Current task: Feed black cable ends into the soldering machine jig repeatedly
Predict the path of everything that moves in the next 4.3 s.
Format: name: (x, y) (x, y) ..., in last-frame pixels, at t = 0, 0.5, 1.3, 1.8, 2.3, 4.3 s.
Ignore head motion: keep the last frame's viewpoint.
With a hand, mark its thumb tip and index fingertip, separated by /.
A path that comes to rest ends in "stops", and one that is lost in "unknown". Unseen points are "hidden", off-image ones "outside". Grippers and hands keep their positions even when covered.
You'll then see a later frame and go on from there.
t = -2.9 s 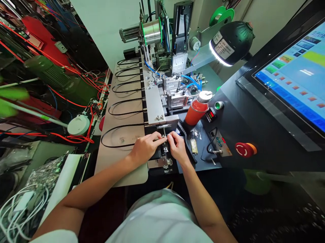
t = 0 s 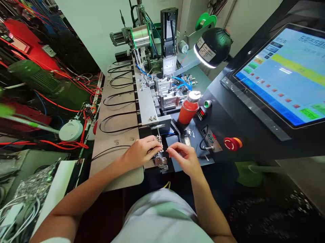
black cable: (93, 159) (88, 177) (91, 170) (91, 169) (92, 155) hidden
left hand: (161, 148)/(161, 151) (164, 144)/(163, 149) (154, 138)/(155, 144) (155, 138)/(155, 142) (154, 141)/(158, 139) unknown
right hand: (167, 149)/(167, 155) (166, 145)/(164, 150) (173, 140)/(172, 146) (161, 135)/(163, 142) (165, 135)/(165, 142) (172, 147)/(168, 152)

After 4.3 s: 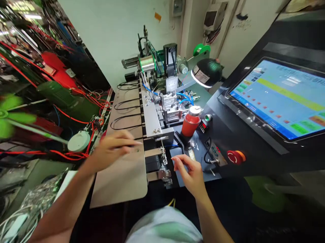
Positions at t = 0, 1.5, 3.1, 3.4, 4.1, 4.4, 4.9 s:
black cable: hidden (108, 158) (105, 159) (108, 139) stops
black cable: hidden hidden hidden hidden (69, 188) (91, 169) (103, 163)
right hand: (176, 160)/(172, 165) (177, 155)/(176, 161) (188, 159)/(186, 151) unknown

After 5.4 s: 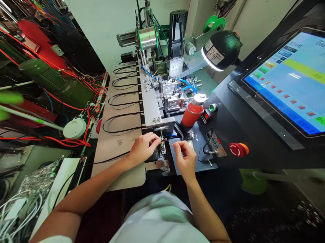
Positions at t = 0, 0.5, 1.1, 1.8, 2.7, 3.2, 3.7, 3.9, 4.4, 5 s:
black cable: (94, 163) (94, 163) (95, 159) (96, 150) (96, 137) (94, 137) (92, 138) (99, 142) (104, 144) (110, 149)
left hand: (161, 141)/(160, 145) (158, 140)/(159, 144) (158, 141)/(161, 139) (154, 142)/(158, 140) (98, 136)/(98, 139) unknown
right hand: (174, 144)/(173, 149) (175, 142)/(173, 148) (166, 137)/(167, 144) (171, 137)/(169, 143) (197, 151)/(194, 151) (191, 149)/(187, 152) (179, 157)/(176, 157) (172, 166)/(169, 162) (171, 164)/(168, 162) (175, 149)/(173, 152)

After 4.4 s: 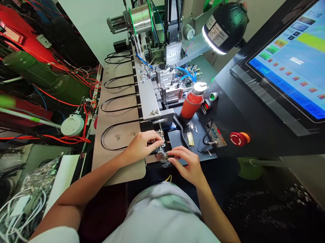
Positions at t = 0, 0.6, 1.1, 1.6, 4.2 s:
black cable: (102, 140) (107, 144) (101, 140) (101, 139) (101, 120)
left hand: (163, 142)/(163, 146) (170, 140)/(168, 146) (157, 132)/(157, 139) (157, 132)/(157, 138) (76, 159)/(71, 165)
right hand: (171, 156)/(167, 154) (175, 141)/(173, 145) (178, 137)/(176, 141) (173, 135)/(171, 141) (172, 158)/(167, 156)

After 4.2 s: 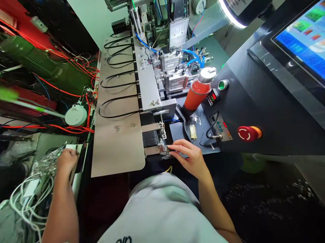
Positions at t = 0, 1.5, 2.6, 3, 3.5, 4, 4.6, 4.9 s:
black cable: (76, 165) (91, 142) (92, 147) (92, 147) stops
left hand: (79, 149)/(74, 155) (166, 142)/(163, 146) (158, 124)/(157, 129) (157, 125)/(157, 130) (159, 124)/(158, 129) (156, 129)/(161, 127) (151, 127)/(151, 128) (148, 127)/(149, 125)
right hand: (172, 152)/(167, 149) (168, 143)/(171, 150) (173, 130)/(173, 136) (171, 130)/(171, 136) (164, 122)/(168, 130) (165, 122)/(166, 129) (176, 127)/(169, 123) (200, 135)/(197, 132)

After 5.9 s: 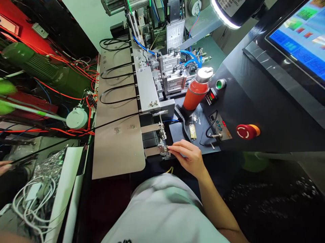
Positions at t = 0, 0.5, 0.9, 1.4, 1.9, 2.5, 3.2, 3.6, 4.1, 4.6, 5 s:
black cable: (88, 134) (85, 127) (97, 131) (103, 138) (98, 134) (98, 133) (93, 131) (94, 132) (98, 113) stops
right hand: (171, 151)/(166, 150) (179, 141)/(175, 135) (170, 137)/(169, 139) (172, 133)/(171, 138) (179, 129)/(177, 134) (163, 121)/(166, 130) (169, 123)/(165, 127) (183, 127)/(178, 122) unknown

